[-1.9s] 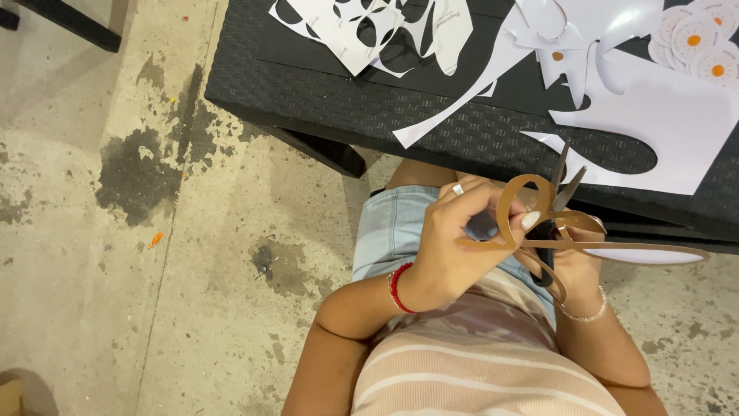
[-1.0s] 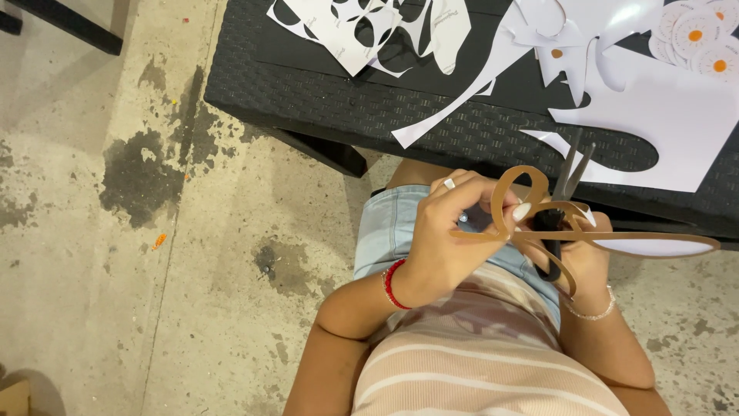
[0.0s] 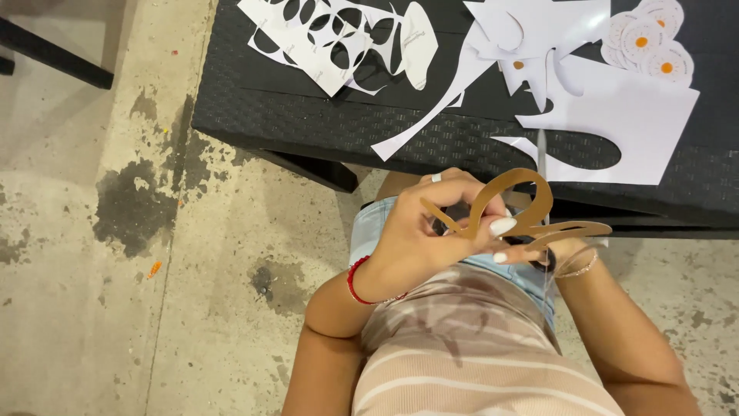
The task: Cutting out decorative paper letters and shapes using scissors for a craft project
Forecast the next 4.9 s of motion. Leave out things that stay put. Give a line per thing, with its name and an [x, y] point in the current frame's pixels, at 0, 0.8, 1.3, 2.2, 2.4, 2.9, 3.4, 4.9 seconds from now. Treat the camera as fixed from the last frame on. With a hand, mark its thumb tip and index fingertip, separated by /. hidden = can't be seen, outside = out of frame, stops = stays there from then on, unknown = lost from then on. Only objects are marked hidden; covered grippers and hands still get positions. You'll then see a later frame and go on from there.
black-handled scissors: [544, 231] [549, 269] [638, 153] [596, 49] [588, 40] [622, 119] [610, 158] [571, 220]
gold cursive "Gio" cutout: [537, 225] [507, 64] [498, 59] [502, 63] [505, 61] [499, 88] [499, 100] [487, 128]
left hand: [504, 223]/[501, 217] outside [499, 132]/[507, 97] [492, 120]/[511, 95] [483, 114]/[508, 103] [494, 177]/[504, 162] [521, 169]/[522, 146] [488, 178]/[485, 149]
right hand: [479, 261]/[450, 241] [548, 305]/[533, 272] [583, 180]/[590, 146] [565, 96]/[601, 45] [557, 92]/[592, 52] [560, 141]/[591, 128] [549, 172]/[576, 162] [529, 243]/[542, 215]

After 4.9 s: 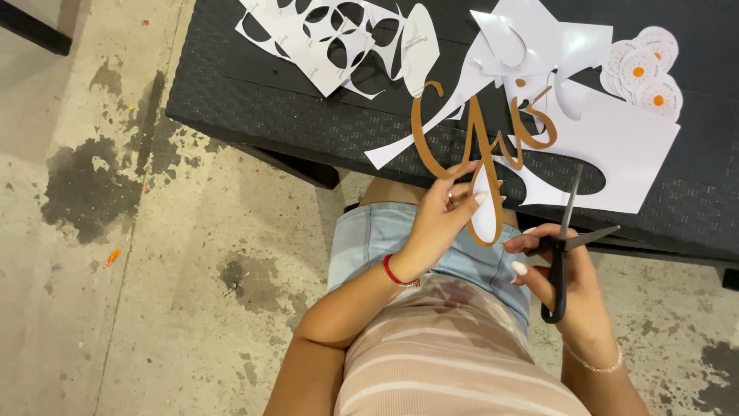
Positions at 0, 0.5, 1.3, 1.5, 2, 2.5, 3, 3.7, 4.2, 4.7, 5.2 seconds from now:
black-handled scissors: [560, 245] [542, 232] [515, 233] [516, 234] [524, 230] [524, 231] [519, 234] [710, 204] outside outside outside
gold cursive "Gio" cutout: [483, 144] [476, 168] [477, 175] [475, 174] [477, 173] [479, 171] [481, 175] outside outside outside outside
white sheet with gold "ni": outside outside outside outside outside outside outside outside outside outside [723, 8]
left hand: [481, 196]/[479, 165] [477, 225]/[468, 204] [449, 202]/[449, 197] [446, 204]/[446, 197] [445, 214]/[432, 190] [443, 205]/[420, 181] [453, 205]/[429, 177] outside outside/[717, 51] outside outside
right hand: [517, 265]/[531, 237] [494, 248]/[518, 235] [473, 253]/[494, 238] [473, 253]/[495, 238] [479, 247]/[500, 236] stops

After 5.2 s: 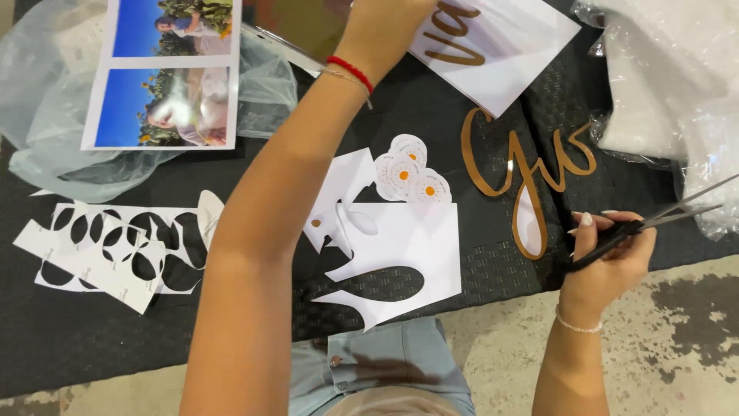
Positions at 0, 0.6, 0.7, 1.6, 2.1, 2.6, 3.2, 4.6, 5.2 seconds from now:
black-handled scissors: [633, 228] [545, 313] [526, 348] [603, 273] [581, 266] [577, 269] [572, 262] hidden outside
white sheet with gold "ni": [434, 115] [316, 254] [305, 265] [347, 47] [346, 23] stops
white sheet with gold "van": [491, 40] [491, 40] [491, 40] [491, 40] [498, 38] [497, 44] [502, 35] [315, 353] outside
left hand: [427, 16]/[440, 16] [289, 391]/[294, 357] [263, 368]/[264, 363] [284, 12]/outside [467, 55]/[450, 33] [506, 108]/[484, 66] [486, 1]/[505, 23] outside outside
right hand: [594, 216]/[608, 222] [473, 305]/[498, 296] [452, 321]/[494, 317] [548, 246]/[574, 248] [535, 243]/[553, 240] [531, 246]/[553, 240] [532, 243]/[549, 239] [588, 336]/[568, 297] outside

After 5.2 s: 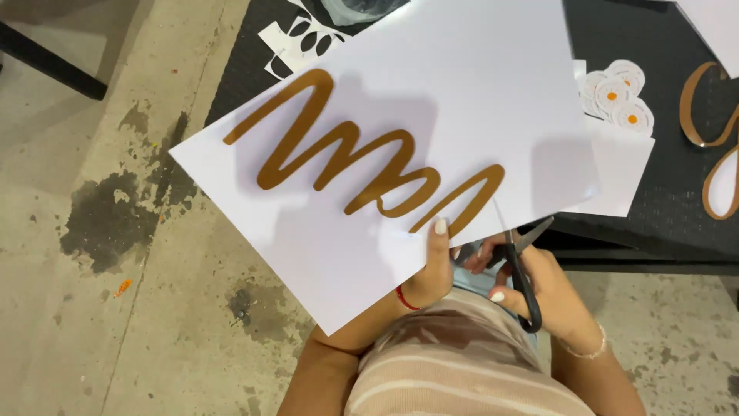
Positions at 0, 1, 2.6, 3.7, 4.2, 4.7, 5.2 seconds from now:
black-handled scissors: [513, 250] [534, 242] [535, 278] [538, 288] stops
white sheet with gold "van": [393, 150] [454, 138] [475, 171] [492, 179] [503, 183] [501, 187] [494, 186]
left hand: [454, 220]/[466, 262] [466, 203]/[437, 129] [457, 252]/[421, 282] [420, 277]/[457, 258] [429, 254]/[425, 249] [455, 240]/[380, 252] [453, 238]/[383, 257]
right hand: [484, 300]/[478, 262] [521, 270]/[501, 264] [513, 311]/[523, 301] [523, 327]/[535, 307] [531, 334]/[536, 306] [533, 329]/[545, 306] [530, 331]/[537, 307]

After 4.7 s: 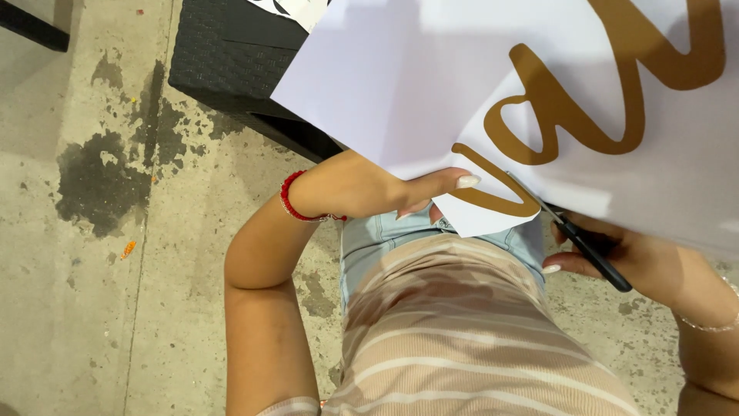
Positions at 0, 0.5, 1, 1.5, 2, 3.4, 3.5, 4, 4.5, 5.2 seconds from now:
black-handled scissors: [560, 221] [557, 223] [553, 213] [548, 212] [545, 210] [546, 220] [546, 221] [535, 217] [535, 213] [541, 214]
white sheet with gold "van": [554, 98] [549, 96] [543, 86] [552, 85] [550, 86] [563, 91] [561, 89] [550, 101] [563, 108] [549, 110]
left hand: [472, 179]/[384, 199] [470, 177]/[388, 204] [467, 175]/[397, 207] [467, 175]/[398, 213] [469, 175]/[399, 212] [477, 173]/[486, 178] [482, 180]/[479, 185] [482, 189]/[453, 202] [495, 202]/[467, 204] [485, 177]/[455, 203]
right hand: [552, 270]/[566, 245] [548, 272]/[557, 246] [542, 265]/[557, 242] [539, 266]/[550, 244] [533, 259]/[552, 241] [540, 257]/[557, 253] [537, 258]/[552, 256] [517, 250]/[545, 248] [522, 251]/[527, 237] [530, 242]/[536, 243]

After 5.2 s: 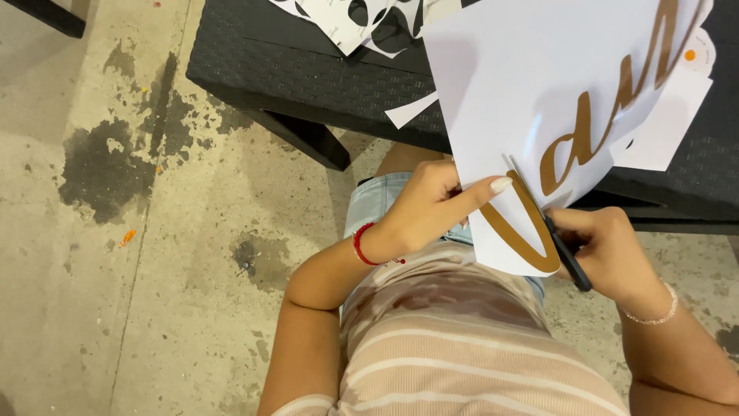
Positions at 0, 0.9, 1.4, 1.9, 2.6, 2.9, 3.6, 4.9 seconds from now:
black-handled scissors: [550, 225] [543, 219] [548, 134] [569, 61] outside outside outside [580, 33]
white sheet with gold "van": [572, 121] [577, 129] [612, 59] [560, 19] [511, 17] outside outside outside
left hand: [501, 184]/[468, 208] [509, 199]/[478, 223] [508, 117]/[516, 120] [517, 60]/[507, 81] outside/[446, 12] outside [483, 42]/[438, 8] [486, 70]/[396, 5]
right hand: [537, 253]/[544, 254] [543, 249]/[554, 252] [539, 177]/[548, 180] [556, 105]/[553, 106] [504, 34]/[531, 44] [562, 1]/[556, 25] [586, 49]/[551, 18] [546, 100]/[551, 64]

